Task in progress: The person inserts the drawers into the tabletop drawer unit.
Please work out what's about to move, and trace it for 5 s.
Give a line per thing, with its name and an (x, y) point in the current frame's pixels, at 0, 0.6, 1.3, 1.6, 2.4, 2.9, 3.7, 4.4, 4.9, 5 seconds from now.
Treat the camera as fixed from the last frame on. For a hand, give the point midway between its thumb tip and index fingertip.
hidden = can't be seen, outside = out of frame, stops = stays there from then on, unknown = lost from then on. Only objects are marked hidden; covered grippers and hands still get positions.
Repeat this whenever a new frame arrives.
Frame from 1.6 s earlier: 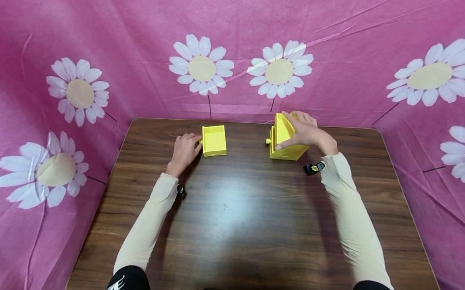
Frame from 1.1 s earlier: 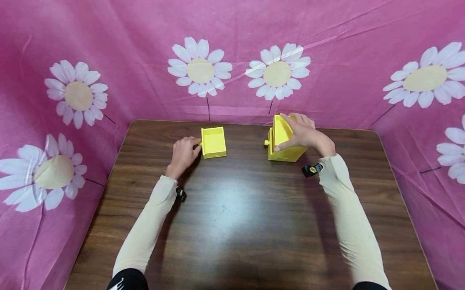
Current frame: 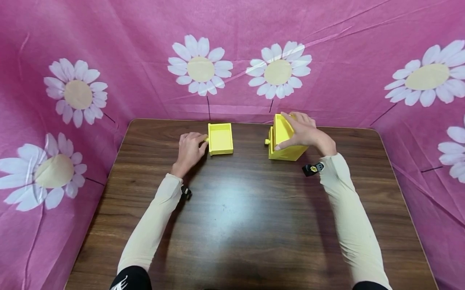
small yellow drawer with knob: (221, 139) (225, 139) (231, 138) (234, 139) (240, 139) (243, 138) (245, 138) (249, 136) stops
left hand: (211, 139) (215, 138) (221, 137) (225, 138) (229, 138) (233, 137) (236, 137) (240, 136) stops

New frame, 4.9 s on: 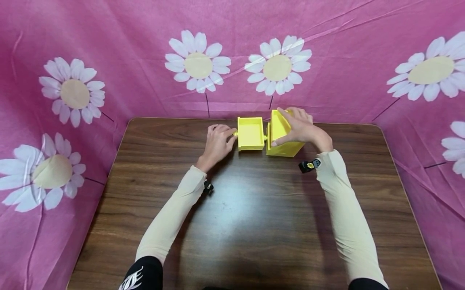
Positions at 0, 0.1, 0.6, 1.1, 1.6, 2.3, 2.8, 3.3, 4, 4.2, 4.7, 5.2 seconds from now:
left hand: (241, 133) (242, 133) (243, 133) (243, 133) (241, 133) (241, 133) (244, 134) (244, 132) (245, 132) (246, 132) (251, 133) (252, 133)

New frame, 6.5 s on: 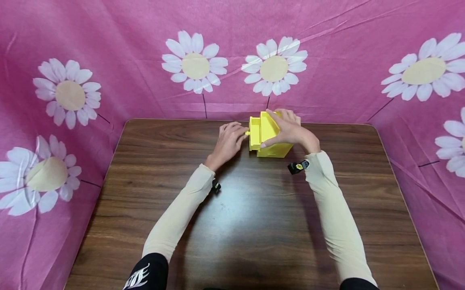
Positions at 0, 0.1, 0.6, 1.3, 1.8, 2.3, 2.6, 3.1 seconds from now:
left hand: (253, 132) (253, 132) (255, 132) (256, 133) (258, 133) (259, 134) stops

